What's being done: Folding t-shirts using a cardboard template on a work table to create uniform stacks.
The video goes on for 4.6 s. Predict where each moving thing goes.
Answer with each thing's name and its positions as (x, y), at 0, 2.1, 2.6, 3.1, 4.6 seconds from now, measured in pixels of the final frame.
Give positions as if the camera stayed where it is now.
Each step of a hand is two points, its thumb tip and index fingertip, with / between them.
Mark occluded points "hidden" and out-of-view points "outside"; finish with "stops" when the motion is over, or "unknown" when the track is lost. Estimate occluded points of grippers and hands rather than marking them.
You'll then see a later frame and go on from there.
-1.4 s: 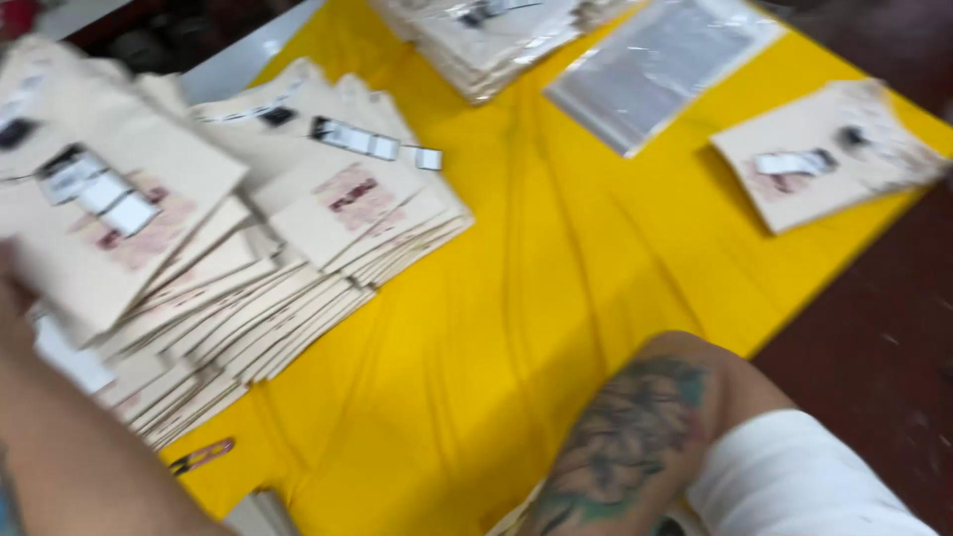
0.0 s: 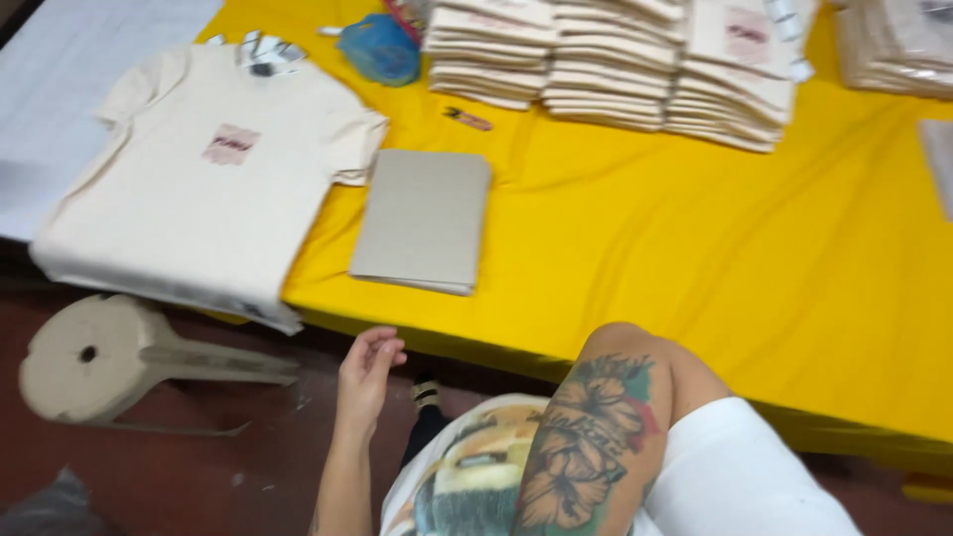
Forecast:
cream t-shirt: (201, 179) (219, 147) (701, 375) (808, 306) (702, 275)
right hand: outside (298, 157)/(275, 143) outside outside (847, 261)/(870, 259)

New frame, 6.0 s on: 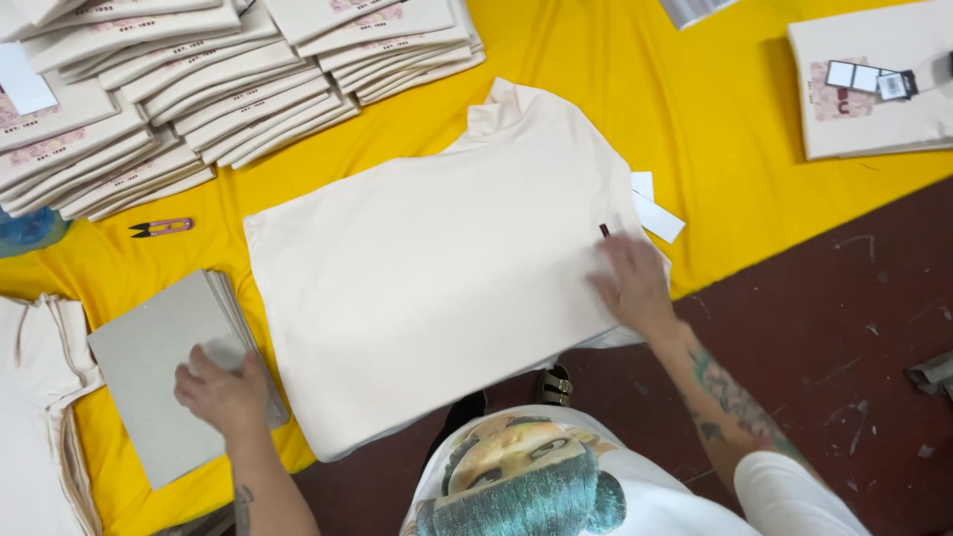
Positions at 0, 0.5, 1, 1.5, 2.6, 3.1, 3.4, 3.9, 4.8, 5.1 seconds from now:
cream t-shirt: (447, 268) (447, 268) (447, 268) (447, 268) (447, 268) (447, 268) (447, 268) (449, 252) (469, 292) (485, 293)
gray cardboard sheet: (179, 372) (179, 372) (192, 374) (352, 276) (592, 247) (585, 249) (579, 249) (536, 312) stops
left hand: (253, 351)/(198, 343) (259, 361)/(207, 361) (252, 357)/(227, 357) (358, 356)/(364, 339) (570, 188)/(577, 167) (568, 188)/(576, 167) (564, 190)/(572, 169) (507, 141)/(465, 109) (382, 223)/(393, 201) (320, 254)/(322, 246)
right hand: (600, 266)/(606, 237) (660, 296)/(670, 264) (662, 296)/(670, 262) (603, 294)/(597, 270) (600, 278)/(608, 263) (578, 226)/(591, 198) (576, 228)/(588, 199) (571, 230)/(585, 197) (594, 254)/(612, 216) (598, 248)/(603, 218)

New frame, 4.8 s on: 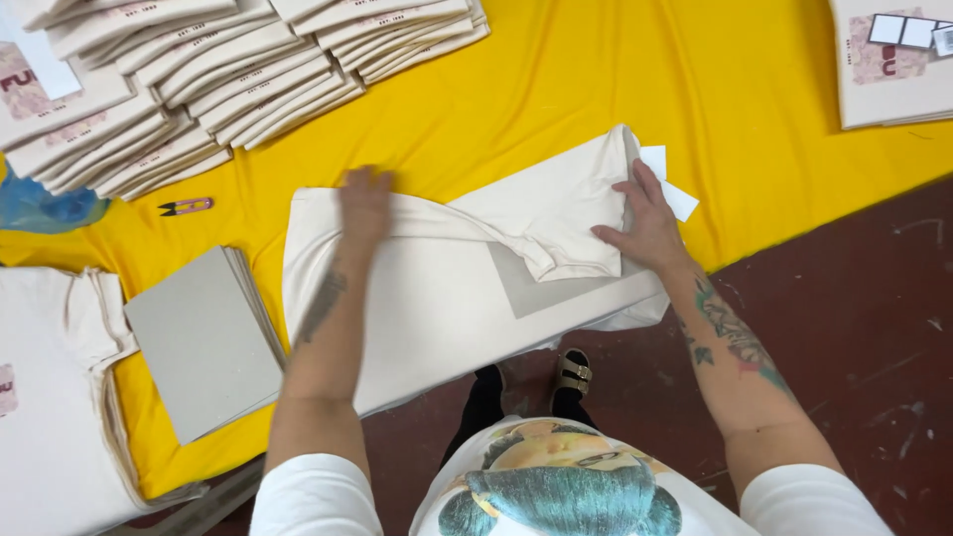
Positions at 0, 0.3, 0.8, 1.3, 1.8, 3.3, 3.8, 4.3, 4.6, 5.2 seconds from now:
left hand: (386, 199)/(397, 177) (325, 228)/(327, 221) (272, 305)/(264, 290) (267, 281)/(262, 278) (346, 274)/(344, 260) (534, 261)/(545, 250) (287, 375)/(280, 361) (291, 348)/(281, 341) (340, 321)/(346, 308) (500, 238)/(487, 227)
right hand: (594, 229)/(615, 189) (598, 223)/(603, 191) (614, 223)/(607, 216) (616, 221)/(604, 188) (640, 197)/(617, 189) (600, 213)/(602, 202) (599, 201)/(606, 198) (603, 204)/(609, 200) (598, 210)/(608, 201) (598, 212)/(607, 207)

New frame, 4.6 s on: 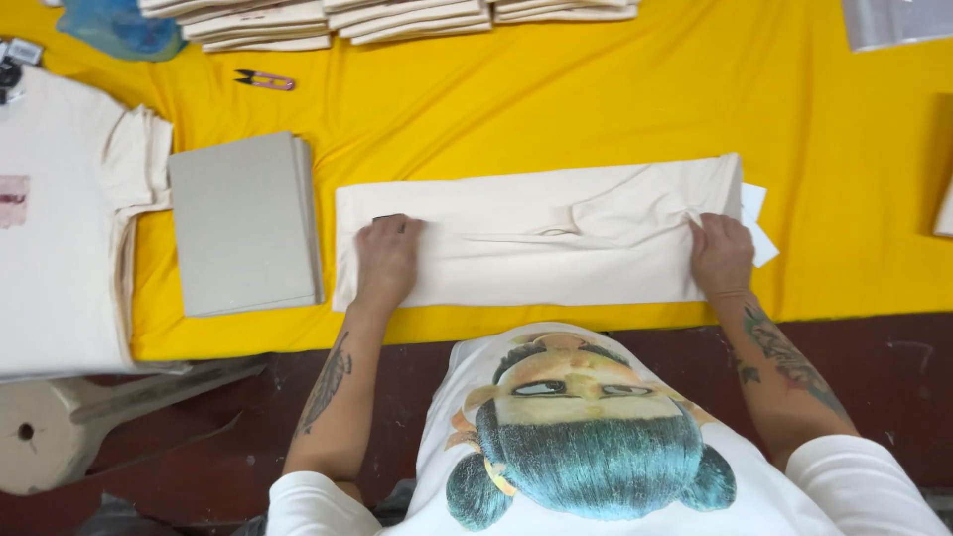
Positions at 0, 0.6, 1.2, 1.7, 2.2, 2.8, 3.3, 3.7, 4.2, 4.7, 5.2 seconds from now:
cream t-shirt: (536, 238) (535, 235) (540, 236) (550, 243) (540, 244) (547, 244) (549, 244) (550, 246) (561, 241) (556, 232) (690, 225)
left hand: (401, 239)/(410, 229) (591, 214)/(575, 198) (574, 259)/(597, 236) (579, 222)/(579, 220) (686, 239)/(683, 226) (687, 219)/(689, 218) (687, 216)/(688, 218) (687, 217)/(685, 201) (367, 246)/(361, 230) (389, 238)/(373, 232) (797, 200)/(752, 181)
right hand: (691, 221)/(701, 215) (688, 222)/(697, 221) (707, 214)/(704, 220) (708, 218)/(711, 224) (708, 219)/(711, 221) (724, 217)/(725, 211) (741, 299)/(751, 269) (656, 258)/(669, 238) (597, 277)/(625, 239) (564, 320)/(580, 267) (562, 336)/(570, 300)

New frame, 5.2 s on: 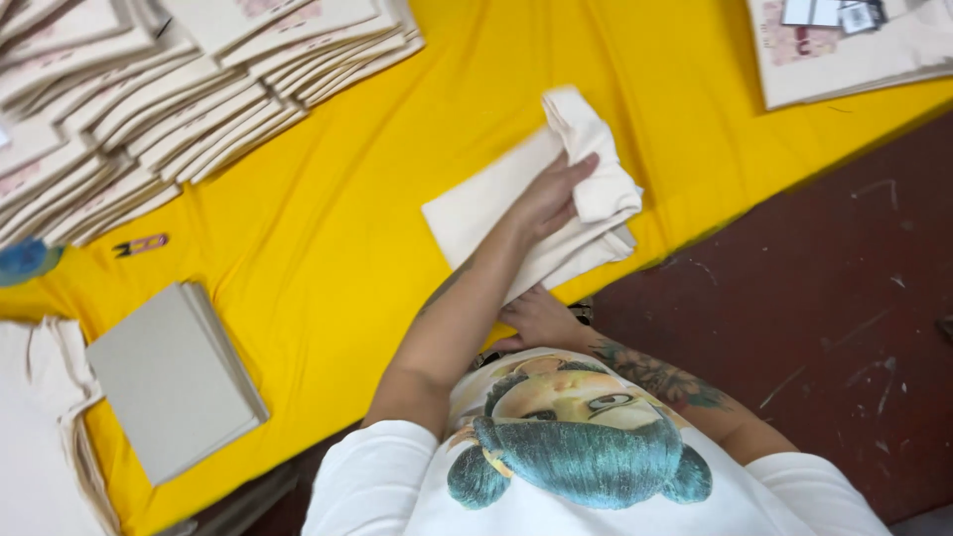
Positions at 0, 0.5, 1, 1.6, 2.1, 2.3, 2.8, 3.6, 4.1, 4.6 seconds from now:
cream t-shirt: (536, 208) (564, 207) (556, 210) (570, 213) (556, 196) (550, 117) (492, 234) (498, 232) stops
left hand: (597, 153)/(573, 145) (537, 229)/(535, 207) (544, 283)/(533, 237) (495, 282)/(477, 253) (504, 220)/(491, 203) (497, 162)/(521, 117) (398, 307)/(429, 290) (441, 266)/(440, 244) (507, 229)/(508, 211) (552, 192)/(564, 178)
right hand: (492, 349)/(486, 313) (617, 255)/(636, 233) (662, 201)/(682, 192) (580, 192)/(585, 158) (601, 166)/(613, 136) (641, 96)/(641, 72) (617, 172)/(628, 158) (583, 244)/(586, 231) (600, 214)/(594, 211) (595, 215)/(594, 203)

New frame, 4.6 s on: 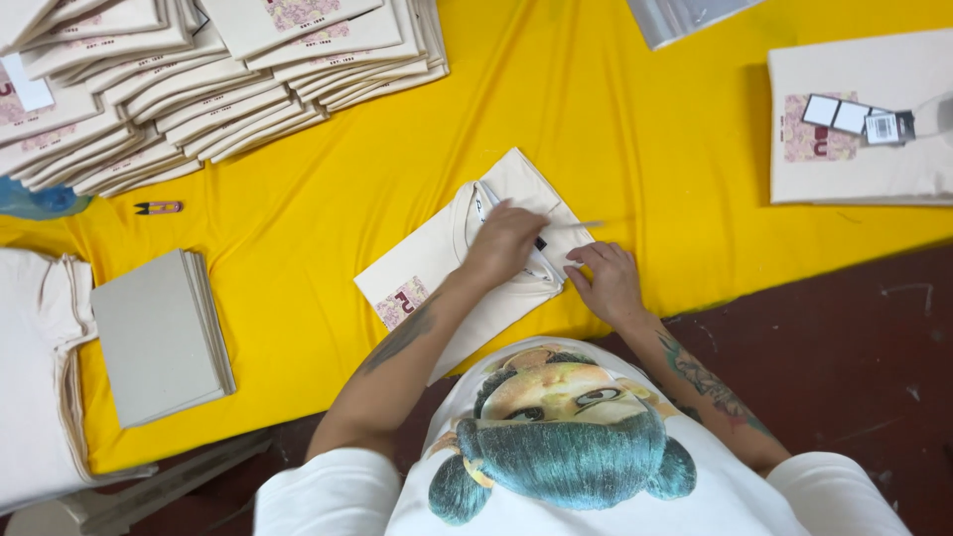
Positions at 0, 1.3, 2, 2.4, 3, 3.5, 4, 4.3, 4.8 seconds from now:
pink thread snips: (158, 207) (158, 207) (158, 207) (158, 207) (158, 207) (175, 194) (381, 210) (506, 212) (521, 227)
left hand: (529, 236)/(543, 225) (493, 221)/(491, 215) (493, 220)/(492, 214) (385, 199)/(385, 195) (204, 197)/(171, 194) (183, 201)/(172, 209) (378, 209)/(382, 192) (510, 217)/(512, 199) (515, 233)/(521, 222)
right hand: (570, 266)/(571, 254) (553, 214)/(548, 205) (545, 215)/(551, 213) (537, 230)/(540, 227) (534, 223)/(534, 219) (536, 222)/(537, 215) (534, 229)/(539, 225) stops

